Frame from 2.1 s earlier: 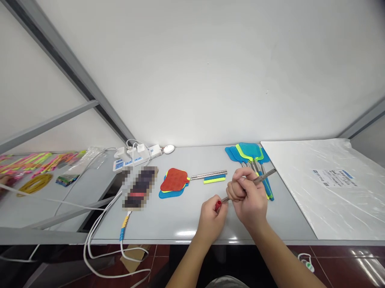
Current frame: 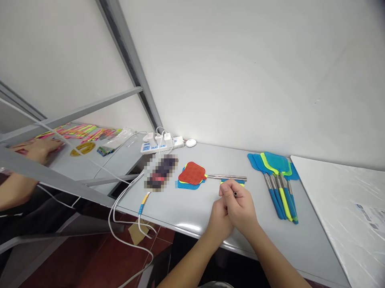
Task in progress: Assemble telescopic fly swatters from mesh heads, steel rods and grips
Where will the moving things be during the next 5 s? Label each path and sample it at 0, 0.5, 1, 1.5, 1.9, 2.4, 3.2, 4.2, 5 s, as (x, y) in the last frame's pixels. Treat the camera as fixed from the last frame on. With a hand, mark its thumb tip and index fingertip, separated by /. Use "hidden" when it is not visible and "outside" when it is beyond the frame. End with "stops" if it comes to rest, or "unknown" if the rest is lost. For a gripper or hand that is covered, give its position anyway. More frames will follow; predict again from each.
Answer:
red handle grip: hidden hidden hidden (213, 203) (150, 227) (151, 248) (226, 173) (231, 185) (230, 186)
telescopic steel rod: (232, 196) (236, 193) (236, 192) (209, 192) (146, 205) (153, 212) (234, 156) (248, 172) (248, 172)
red mesh swatter head: (192, 173) (192, 173) (192, 173) (192, 173) (186, 176) (190, 173) (277, 158) (275, 155) (270, 153)
left hand: (238, 204)/(238, 208) (238, 204)/(240, 209) (237, 203)/(242, 207) (216, 196)/(215, 206) (155, 212)/(164, 220) (153, 226)/(165, 227) (233, 159)/(234, 171) (243, 174)/(248, 189) (243, 175)/(250, 186)
right hand: (224, 185)/(222, 196) (226, 184)/(226, 195) (225, 183)/(226, 194) (212, 189)/(204, 180) (181, 188)/(186, 168) (184, 178)/(183, 173) (282, 153)/(280, 152) (287, 151)/(275, 156) (280, 150)/(271, 156)

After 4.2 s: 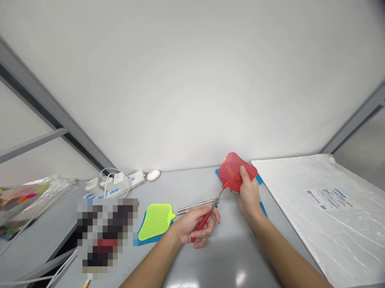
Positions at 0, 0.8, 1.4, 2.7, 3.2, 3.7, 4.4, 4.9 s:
red handle grip: (202, 225) (202, 224) (202, 227) (201, 225) (206, 213) (205, 212) (201, 210) (207, 208)
telescopic steel rod: (216, 200) (217, 198) (216, 198) (215, 195) (213, 200) (188, 200) (181, 195) (185, 194)
red mesh swatter head: (236, 172) (232, 170) (230, 171) (229, 171) (225, 172) (157, 181) (156, 179) (161, 178)
left hand: (212, 205)/(220, 222) (213, 204)/(222, 216) (212, 204)/(220, 215) (214, 202)/(217, 214) (218, 208)/(212, 220) (182, 187)/(188, 197) (162, 183)/(176, 178) (169, 183)/(182, 180)
right hand: (243, 167)/(236, 174) (238, 167)/(234, 174) (226, 176)/(228, 182) (219, 180)/(224, 188) (217, 184)/(222, 195) (197, 223)/(198, 215) (197, 211)/(197, 218) (204, 202)/(202, 212)

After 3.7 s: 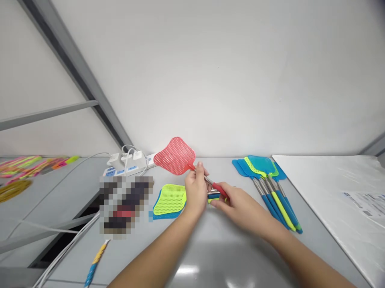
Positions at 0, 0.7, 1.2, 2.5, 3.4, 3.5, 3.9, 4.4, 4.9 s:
red handle grip: (224, 193) (219, 189) (226, 189) (228, 186) (243, 213) (245, 212) (245, 210) (253, 209) (261, 208)
telescopic steel rod: (206, 178) (199, 173) (203, 171) (213, 177) (224, 182) (224, 183) (223, 182) (218, 178) (220, 177)
red mesh swatter head: (175, 156) (175, 154) (179, 153) (185, 158) (204, 155) (204, 157) (204, 156) (188, 154) (195, 160)
left hand: (202, 163)/(206, 175) (181, 158)/(194, 157) (188, 158)/(200, 159) (200, 163)/(208, 163) (222, 173)/(231, 179) (222, 172)/(231, 182) (220, 171)/(227, 182) (207, 164)/(216, 171) (207, 166)/(221, 164)
right hand: (215, 201)/(215, 195) (216, 190)/(215, 198) (223, 182)/(221, 192) (221, 184)/(222, 189) (222, 185)/(228, 201) (224, 183)/(228, 198) (224, 182)/(226, 201) (225, 186)/(229, 195) (228, 184)/(226, 188)

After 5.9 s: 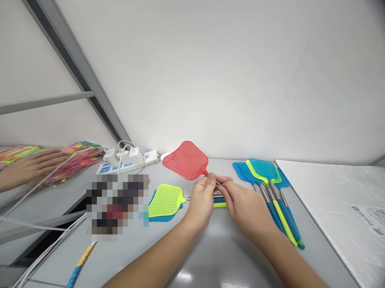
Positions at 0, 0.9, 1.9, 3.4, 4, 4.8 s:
red handle grip: hidden hidden hidden (359, 194) (373, 233) (343, 236)
telescopic steel rod: (217, 183) (204, 253) (158, 224) (188, 169) (207, 182) (199, 186)
red mesh swatter head: (186, 160) (67, 217) hidden (23, 156) (80, 151) (78, 153)
left hand: (215, 173)/(226, 182) (216, 273)/outside (156, 248)/(179, 244) (204, 166)/(215, 169) (205, 177)/(217, 181) (222, 185)/(241, 187)
right hand: (223, 189)/(221, 192) (260, 287)/(259, 283) (288, 270)/(292, 276) (282, 204)/(266, 196) (381, 225)/(362, 226) (352, 230)/(331, 227)

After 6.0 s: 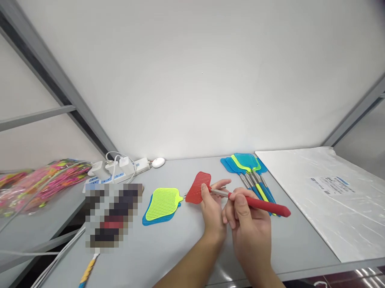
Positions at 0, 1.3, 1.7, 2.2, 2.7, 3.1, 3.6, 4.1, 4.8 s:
red handle grip: (260, 205) (263, 189) (260, 192) (259, 193) (258, 192) (261, 198) (260, 199) (261, 199) hidden
telescopic steel rod: (220, 193) (251, 173) (250, 176) (250, 177) stops
red mesh swatter head: (199, 188) (240, 159) (236, 161) (242, 160) (240, 160) (240, 160) (235, 161) (238, 161) (238, 164)
left hand: (204, 185)/(227, 185) (249, 207)/(246, 218) (254, 209)/(258, 203) (257, 210)/(259, 196) (257, 209)/(258, 195) (258, 204)/(261, 188) (263, 196)/(259, 183) (265, 199)/(260, 182) (219, 203)/(215, 203)
right hand: (239, 195)/(232, 199) (263, 189)/(268, 197) (261, 192)/(268, 200) (260, 193)/(267, 202) (260, 192)/(262, 195) (266, 188)/(267, 189) (266, 189)/(266, 188) (267, 189)/(268, 189) (221, 186)/(221, 190)

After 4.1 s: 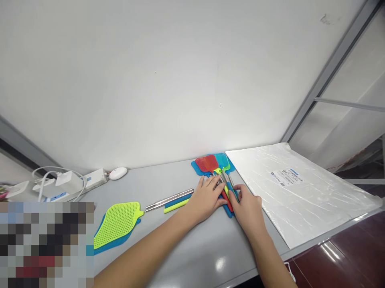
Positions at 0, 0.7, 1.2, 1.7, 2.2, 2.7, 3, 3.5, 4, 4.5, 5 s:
lime green handle grip: (177, 206) (185, 207) (192, 218) (182, 206) (181, 219) (189, 215) (184, 226) hidden hidden hidden (194, 211)
telescopic steel rod: (170, 198) (170, 198) (169, 198) (205, 178) (215, 190) (192, 197) (189, 198) (181, 196) (182, 202) (187, 204) (175, 193)
left hand: (229, 202)/(226, 184) (181, 215)/(179, 215) (186, 225)/(185, 223) (181, 215)/(180, 195) (185, 222)/(186, 218) (189, 223)/(191, 217) (177, 223)/(181, 206) (176, 197)/(186, 204) (176, 203)/(185, 210) (183, 206)/(190, 213) (147, 192)/(151, 195)
right hand: (231, 191)/(233, 190) (184, 195)/(185, 199) (171, 196)/(175, 197) (205, 184)/(206, 181) (207, 201)/(207, 194) (190, 214)/(186, 210) (189, 215)/(185, 210) (184, 230)/(186, 232) (184, 232)/(178, 231) (185, 231)/(181, 233) (189, 219)/(192, 225)

